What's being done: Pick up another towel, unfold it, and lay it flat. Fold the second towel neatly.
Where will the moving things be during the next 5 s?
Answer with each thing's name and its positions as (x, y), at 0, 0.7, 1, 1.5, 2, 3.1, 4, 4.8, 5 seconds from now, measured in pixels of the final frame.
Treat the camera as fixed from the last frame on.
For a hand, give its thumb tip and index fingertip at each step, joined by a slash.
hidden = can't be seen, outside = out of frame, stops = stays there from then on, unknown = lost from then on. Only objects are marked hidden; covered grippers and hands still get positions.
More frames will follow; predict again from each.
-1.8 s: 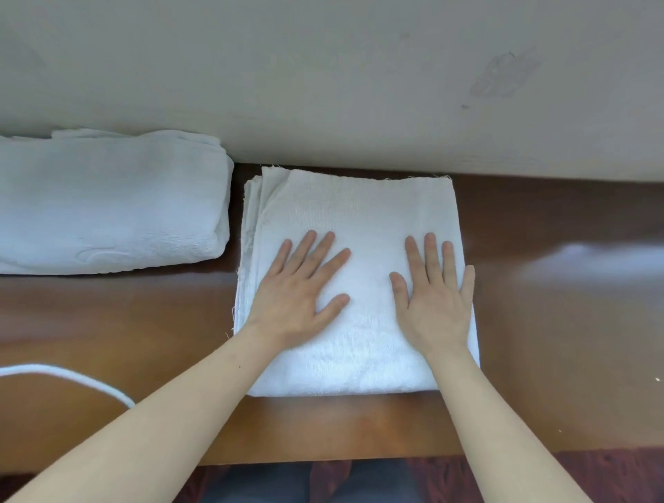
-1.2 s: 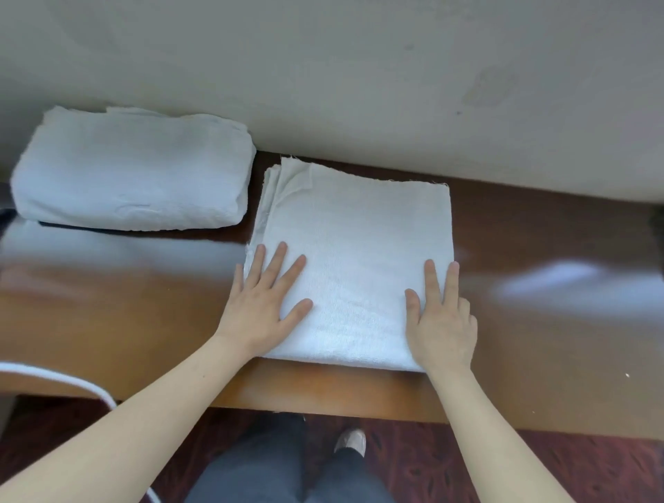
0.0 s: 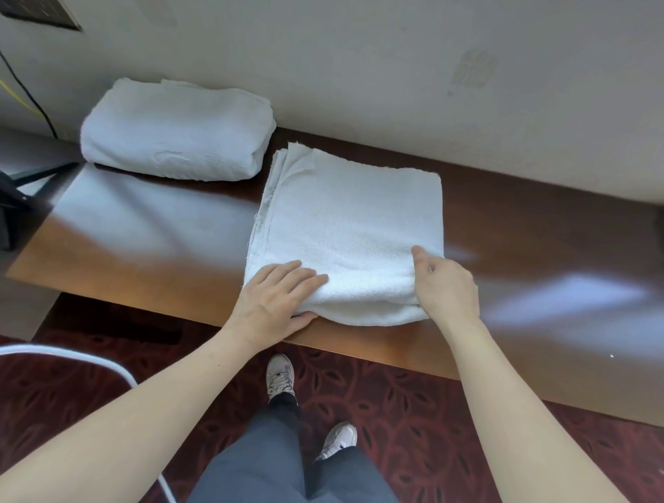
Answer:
white towel: (350, 236) (354, 230) (353, 220) (356, 210) (360, 195) (358, 182) stops
left hand: (315, 308)/(320, 275) (319, 272)/(318, 257) (323, 258)/(314, 234) (315, 226)/(303, 210) (333, 174)/(313, 175) (331, 135)/(317, 135) (373, 156)/(367, 140) (312, 149)/(302, 132) (311, 149)/(291, 132)
right hand: (422, 246)/(428, 285) (378, 316)/(379, 284) (377, 261)/(390, 255) (384, 211)/(388, 220) (422, 212)/(421, 170) (429, 129)/(440, 135) (382, 150)/(386, 142) (420, 150)/(442, 135) (419, 149)/(435, 138)

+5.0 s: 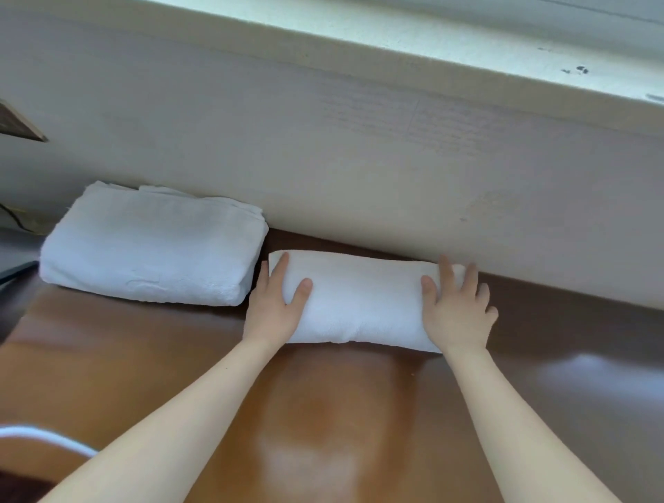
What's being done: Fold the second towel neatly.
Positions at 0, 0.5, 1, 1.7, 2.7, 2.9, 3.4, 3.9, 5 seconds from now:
white towel: (363, 300) (365, 299) (368, 318) (230, 240) (184, 235) (187, 235) (180, 237) (179, 237) (190, 235)
left hand: (308, 279)/(286, 252) (307, 280)/(271, 258) (305, 281)/(282, 300) (91, 177)/(117, 206) (90, 174)/(91, 200) (94, 178)/(88, 198) (71, 185)/(69, 201) (64, 180)/(61, 164) (154, 212)/(182, 184)
right hand: (430, 279)/(447, 258) (426, 290)/(439, 269) (442, 295)/(462, 316) (313, 190)/(348, 222) (233, 188)/(266, 225) (238, 189)/(267, 223) (226, 188)/(263, 220) (230, 190)/(265, 207) (140, 269)/(138, 273)

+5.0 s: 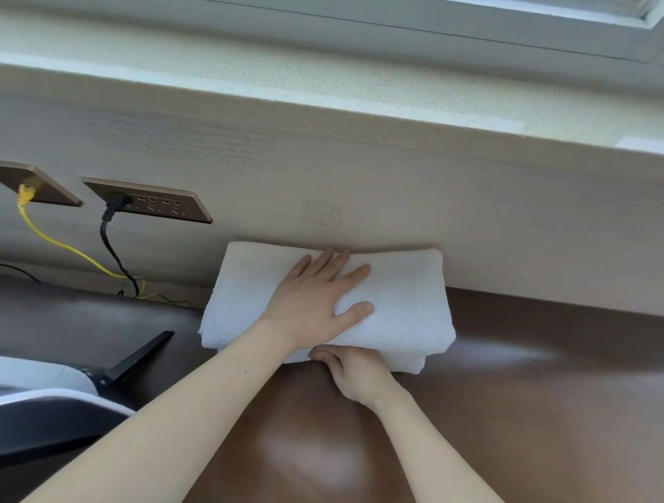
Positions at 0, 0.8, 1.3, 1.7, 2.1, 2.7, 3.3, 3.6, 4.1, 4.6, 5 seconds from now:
left hand: (368, 302)/(367, 261) (367, 305)/(367, 264) (357, 290)/(357, 253) (301, 286)/(300, 252) (320, 285)/(320, 254) (389, 308)/(381, 264) outside unknown
right hand: (321, 348)/(309, 348) (265, 367)/(266, 362) (332, 361)/(344, 396) (384, 286)/(393, 258) (361, 284)/(368, 256) (408, 304)/(431, 261) outside unknown

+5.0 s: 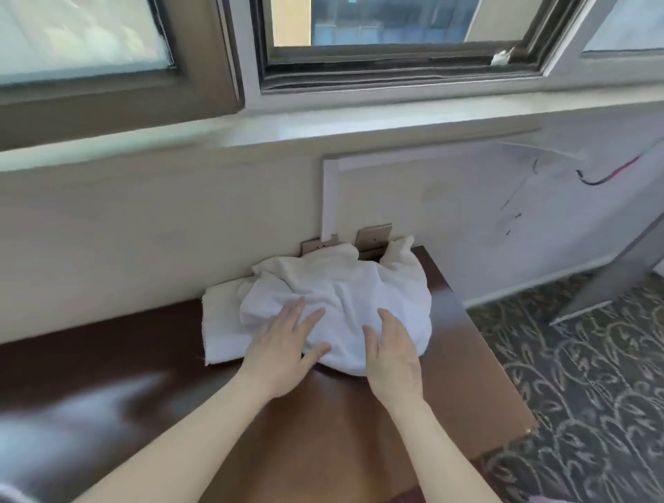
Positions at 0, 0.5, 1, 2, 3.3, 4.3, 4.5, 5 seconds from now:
white towel: (337, 306) (336, 318) (316, 332) (3, 502) (3, 502) outside outside outside
left hand: (331, 343)/(320, 303) (320, 309)/(314, 294) (295, 303)/(277, 315) outside outside outside outside outside
right hand: (369, 327)/(381, 310) (369, 299)/(371, 302) (358, 282)/(362, 302) outside outside outside outside outside

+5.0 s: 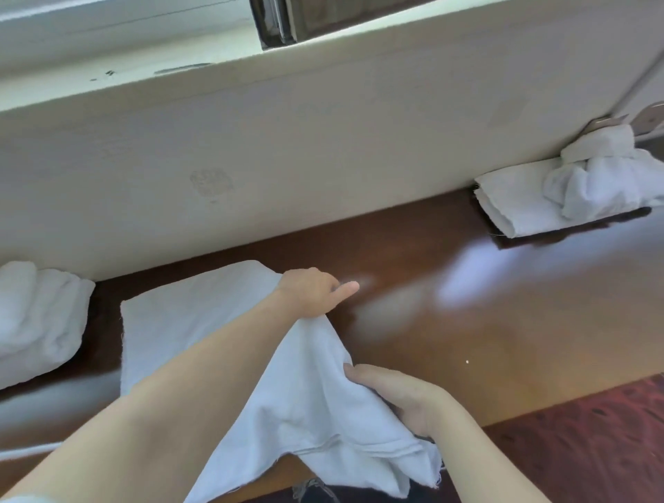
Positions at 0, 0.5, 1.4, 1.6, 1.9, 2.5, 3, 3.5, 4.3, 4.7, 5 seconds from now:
white towel: (280, 384) (261, 382) (301, 348) (306, 350) (313, 349) (337, 316) (344, 320) (364, 313) (380, 298) (385, 309) (392, 295)
left hand: (356, 282)/(329, 298) (352, 307)/(306, 304) (354, 263)/(343, 259) (371, 266)/(355, 248) (413, 287)/(388, 266) (401, 193)/(397, 206) (419, 224)/(415, 218) (424, 201)/(422, 207) (435, 183)/(430, 188) (457, 201)/(442, 207) (470, 195)/(461, 201)
right hand: (341, 367)/(337, 386) (352, 348)/(340, 367) (406, 292)/(424, 275) (417, 305)/(450, 285) (425, 304)/(459, 299) (485, 261)/(492, 269) (472, 286)/(484, 298) (487, 294)/(489, 302) (516, 303)/(557, 322) (528, 299)/(547, 319) (531, 286)/(547, 308)

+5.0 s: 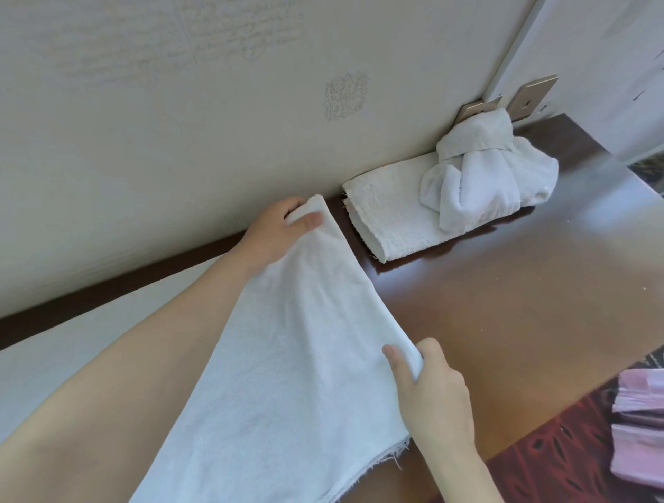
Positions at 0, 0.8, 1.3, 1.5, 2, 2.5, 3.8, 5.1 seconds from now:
white towel: (233, 363) (236, 365) (205, 385) (205, 385) (189, 386) (209, 370) (168, 423) (168, 423)
left hand: (322, 214)/(314, 222) (302, 203)/(292, 208) (270, 277)/(264, 252) (244, 290)/(238, 256) (236, 254)/(230, 252) (315, 221)/(306, 224) (245, 341)/(241, 299) (17, 464)/(4, 415)
right hand: (393, 341)/(417, 366) (385, 361)/(421, 368) (359, 348)/(381, 325) (309, 360)/(319, 318) (303, 375)/(318, 327) (301, 376)/(317, 326) (304, 375)/(320, 323) (92, 445)/(115, 381)

